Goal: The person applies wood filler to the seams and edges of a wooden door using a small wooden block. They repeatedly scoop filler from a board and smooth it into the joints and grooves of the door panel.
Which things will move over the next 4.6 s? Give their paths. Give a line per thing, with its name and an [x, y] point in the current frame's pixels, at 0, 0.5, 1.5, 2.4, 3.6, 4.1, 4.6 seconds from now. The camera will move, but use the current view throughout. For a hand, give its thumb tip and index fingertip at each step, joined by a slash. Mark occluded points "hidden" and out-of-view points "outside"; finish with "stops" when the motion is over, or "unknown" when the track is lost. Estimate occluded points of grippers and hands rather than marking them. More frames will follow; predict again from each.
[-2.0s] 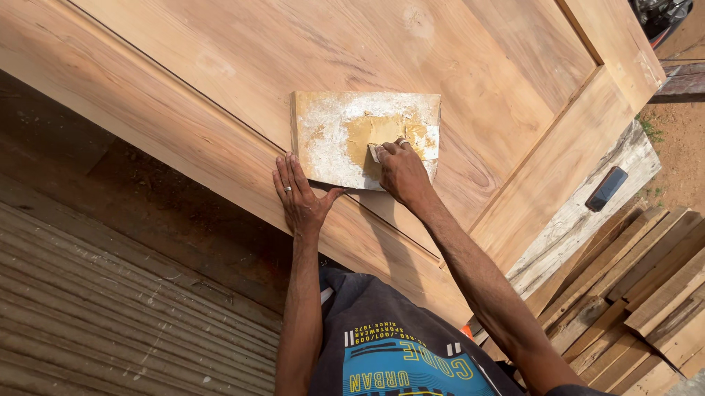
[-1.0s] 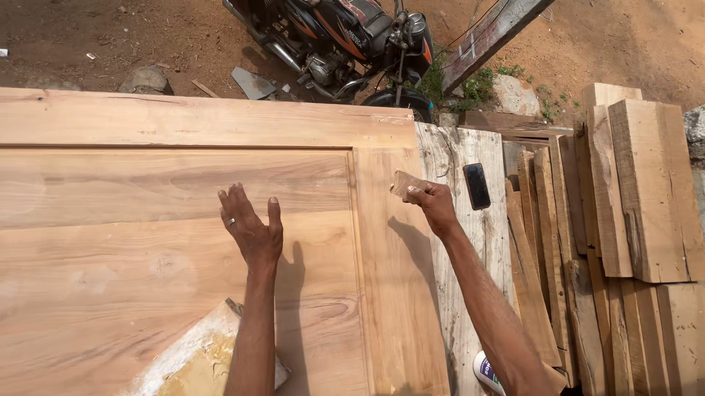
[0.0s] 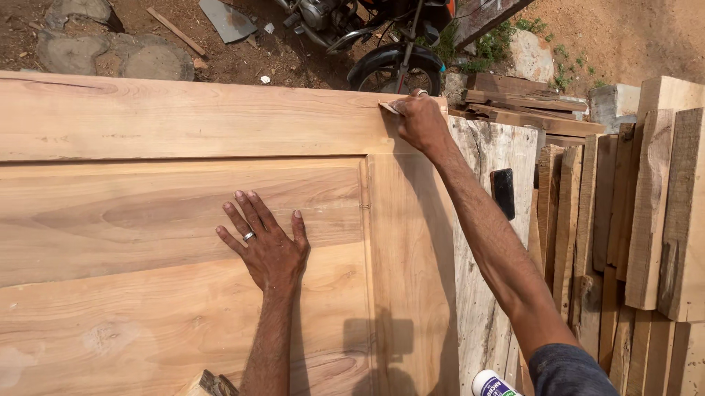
small flat filler scraper: [390, 107] [390, 105] [391, 95] [447, 106] [421, 104] [447, 107] [498, 123]
left hand: [295, 208]/[248, 186] [296, 207]/[250, 185] [297, 206]/[251, 185] [305, 204]/[259, 182] [313, 209]/[265, 190] stops
right hand: [408, 113]/[405, 111] [402, 125]/[392, 121] [389, 104]/[394, 106] [458, 117]/[451, 106] [438, 113]/[422, 109] [466, 115]/[447, 111] [509, 124]/[496, 126]

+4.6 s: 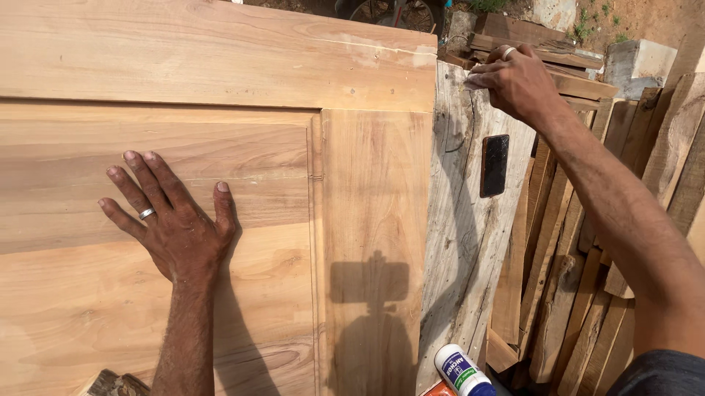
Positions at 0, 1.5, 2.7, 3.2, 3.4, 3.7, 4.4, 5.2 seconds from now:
small flat filler scraper: [474, 79] [434, 61] [427, 68] [412, 48] [417, 36] [455, 37] [421, 49] [373, 46]
left hand: [214, 183]/[141, 152] [215, 183]/[143, 150] [193, 182]/[118, 152] [193, 184]/[118, 156] [191, 185]/[115, 157] [196, 184]/[121, 153] [210, 180]/[135, 148] [208, 177]/[132, 146]
right hand: [486, 82]/[470, 83] [436, 79]/[436, 63] [434, 34]/[432, 44] [423, 25]/[427, 31] [425, 38]/[425, 42] [460, 40]/[457, 34] [445, 50]/[429, 42] [387, 75]/[383, 63]

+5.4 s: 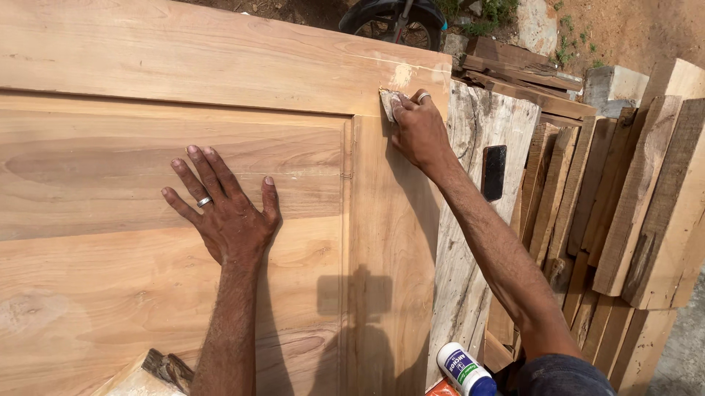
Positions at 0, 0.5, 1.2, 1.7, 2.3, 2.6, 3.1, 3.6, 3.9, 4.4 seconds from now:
small flat filler scraper: [389, 105] [389, 92] [363, 335] [375, 331] [275, 90] [290, 85] [253, 87] outside outside outside
left hand: [266, 180]/[206, 154] [272, 183]/[213, 155] [277, 180]/[213, 150] [267, 179]/[199, 149] [246, 177]/[186, 148] [233, 174]/[177, 141] [230, 175]/[177, 141] [254, 184]/[184, 148] [230, 227]/[175, 183] outside
right hand: [402, 104]/[402, 105] [402, 97]/[397, 99] [375, 332]/[372, 331] [388, 320]/[384, 315] [282, 128]/[283, 132] [292, 108]/[289, 115] [274, 102]/[275, 106] outside outside outside

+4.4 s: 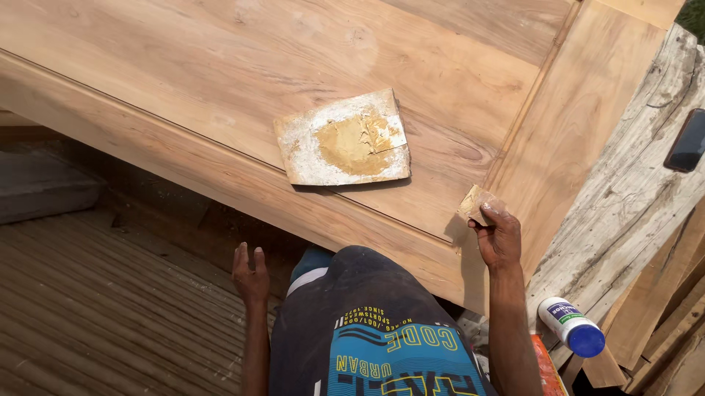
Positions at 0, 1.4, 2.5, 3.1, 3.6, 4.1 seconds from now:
small flat filler scraper: [478, 206] [407, 204] [423, 25] stops
left hand: [263, 245]/[248, 238] [394, 217]/[380, 218] [419, 23]/[409, 44] [416, 28]/[405, 49] [421, 19]/[411, 42] [420, 25]/[412, 47]
right hand: [488, 206]/[486, 203] [396, 216]/[408, 199] [548, 88]/[569, 74] [556, 79]/[553, 73] [556, 96]/[557, 95] [568, 82]/[569, 65]

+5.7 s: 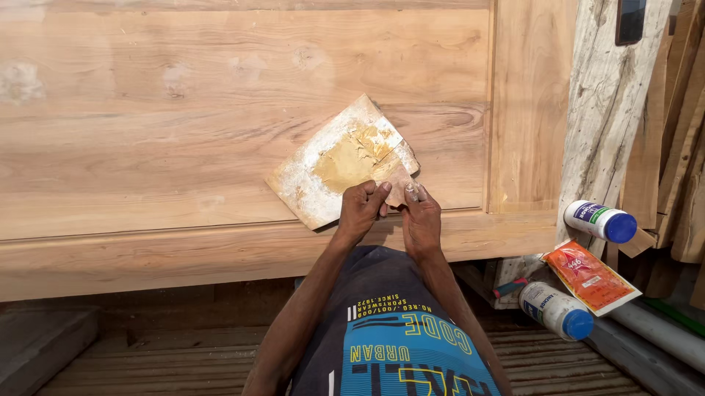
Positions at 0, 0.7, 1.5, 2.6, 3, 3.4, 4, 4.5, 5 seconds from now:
small flat filler scraper: [397, 185] [359, 158] [408, 276] [360, 266] [269, 292] [283, 284] [300, 279] [321, 274] [355, 250]
left hand: [388, 182]/[382, 205] [321, 232]/[275, 195] [317, 235]/[284, 222] [251, 372]/[261, 367] outside [122, 357]/[127, 373] [30, 277]/[40, 278] [59, 239]/[28, 234] [61, 241]/[31, 236]
right hand: [406, 185]/[400, 177] [362, 161]/[360, 156] [411, 279]/[408, 278] [363, 263]/[355, 260] [273, 291]/[267, 284] [285, 288]/[286, 279] [301, 280]/[299, 271] [332, 276]/[325, 263] [355, 259]/[355, 262]

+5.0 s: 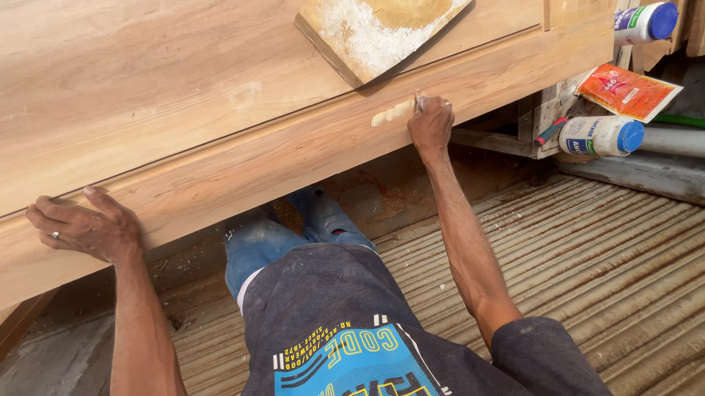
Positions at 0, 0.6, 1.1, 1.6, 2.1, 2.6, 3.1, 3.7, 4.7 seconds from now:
small flat filler scraper: [419, 103] [361, 131] [376, 126] [336, 147] [306, 165] [319, 163] [292, 177] [237, 205] [291, 216]
left hand: [87, 198]/[44, 204] [93, 196]/[47, 200] [90, 196]/[44, 205] [97, 202]/[53, 207] [98, 205]/[54, 210] [96, 207]/[51, 212] [79, 206]/[30, 214] [66, 207]/[8, 217] [72, 204]/[9, 214]
right hand: [421, 113]/[421, 118] [375, 142]/[365, 128] [370, 129]/[371, 134] [349, 159]/[336, 146] [321, 180]/[311, 168] [330, 166]/[330, 163] [309, 186]/[297, 171] [254, 218]/[243, 202] [291, 217]/[286, 207]

